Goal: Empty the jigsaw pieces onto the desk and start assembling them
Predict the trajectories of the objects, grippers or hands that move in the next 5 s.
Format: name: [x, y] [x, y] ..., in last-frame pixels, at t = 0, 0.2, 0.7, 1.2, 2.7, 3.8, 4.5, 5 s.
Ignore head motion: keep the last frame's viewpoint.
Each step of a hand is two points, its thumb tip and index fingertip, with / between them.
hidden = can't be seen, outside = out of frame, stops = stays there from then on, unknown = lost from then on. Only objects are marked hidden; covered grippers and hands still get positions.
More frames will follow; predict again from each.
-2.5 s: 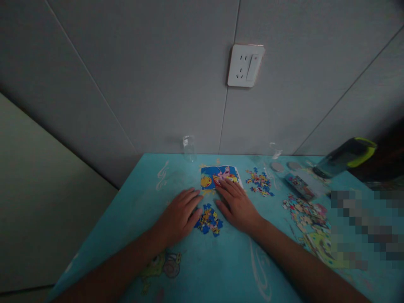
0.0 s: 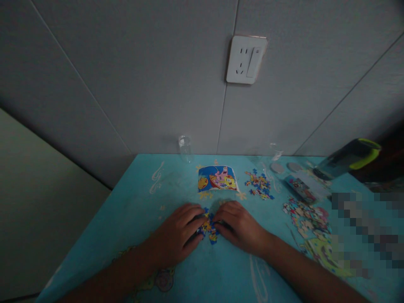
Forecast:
blue jigsaw piece: hidden hidden [218, 210] [221, 208] [221, 202] [223, 204] stops
left hand: [200, 235]/[210, 220] [199, 233]/[210, 221] [200, 232]/[208, 221] [200, 233]/[208, 222] [199, 226]/[204, 225] stops
right hand: [216, 227]/[214, 225] [216, 225]/[215, 224] [223, 212]/[219, 211] [226, 207]/[221, 204] [227, 205]/[222, 202] [228, 206]/[225, 204] [227, 205]/[225, 201] [229, 202]/[225, 200]

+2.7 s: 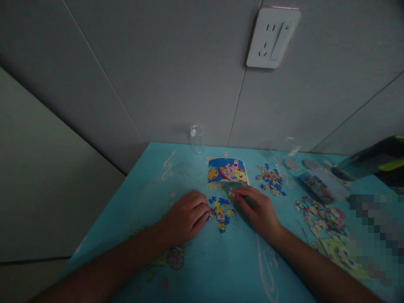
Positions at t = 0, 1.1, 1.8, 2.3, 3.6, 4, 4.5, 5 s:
left hand: [209, 215]/[213, 214] [208, 216]/[215, 211] [209, 216]/[216, 212] [209, 217]/[216, 211] [219, 186]/[227, 179] [221, 187]/[228, 183] [221, 189]/[227, 184] [220, 188]/[227, 181]

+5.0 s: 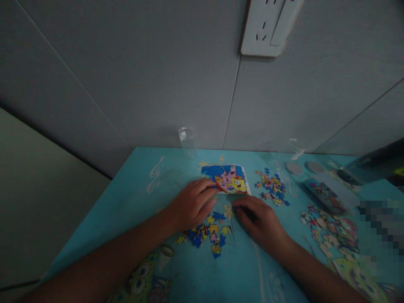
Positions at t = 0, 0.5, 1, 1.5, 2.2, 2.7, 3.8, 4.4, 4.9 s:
blue jigsaw piece: [234, 208] [236, 208] [235, 208] [233, 209] [232, 210] [233, 212] [227, 209] [218, 208] hidden
left hand: [214, 201]/[223, 192] [213, 199]/[219, 194] [210, 199]/[219, 193] [211, 199]/[219, 195] [211, 200]/[219, 195] [211, 199]/[219, 194] [214, 200]/[218, 190] [202, 193]/[205, 189] [201, 202]/[202, 199]
right hand: [239, 210]/[232, 207] [246, 207]/[235, 204] [238, 213]/[234, 205] [238, 210]/[236, 211] [237, 214]/[235, 208] [235, 215]/[232, 210] [234, 211]/[231, 206] [224, 214]/[216, 208] [222, 227]/[212, 217]

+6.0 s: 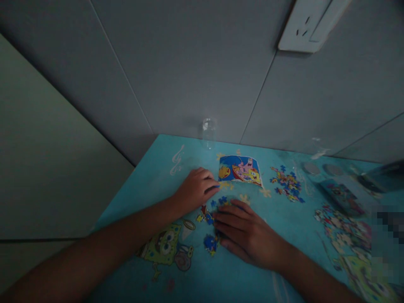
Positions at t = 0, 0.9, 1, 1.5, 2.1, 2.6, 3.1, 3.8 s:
pile of blue and yellow jigsaw pieces: [213, 224] [212, 225] [213, 225] [225, 226] stops
left hand: [219, 190]/[220, 186] [219, 188]/[229, 175] [219, 189]/[231, 180] stops
right hand: [223, 242]/[212, 226] [220, 240]/[213, 219] [221, 239]/[213, 220] [245, 201]/[241, 193] [249, 193]/[244, 185] stops

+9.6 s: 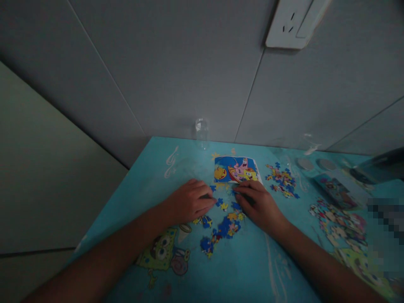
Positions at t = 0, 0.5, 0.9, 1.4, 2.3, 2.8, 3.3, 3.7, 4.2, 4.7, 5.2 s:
blue jigsaw piece: [234, 193] [234, 193] [235, 194] [234, 194] [268, 201] [267, 200] [268, 202] [269, 202] [269, 202] [269, 199] [270, 197]
left hand: [212, 206]/[216, 204] [212, 208]/[218, 202] [213, 208]/[220, 200] [216, 204]/[225, 181] stops
right hand: [239, 196]/[232, 191] [240, 195]/[233, 190] [240, 207]/[233, 199] [239, 208]/[237, 206] [286, 199]/[279, 194] [276, 204]/[267, 199] [275, 205]/[268, 201] [276, 205]/[270, 201] [276, 204]/[271, 202] [275, 204]/[270, 196] [272, 202]/[269, 193]

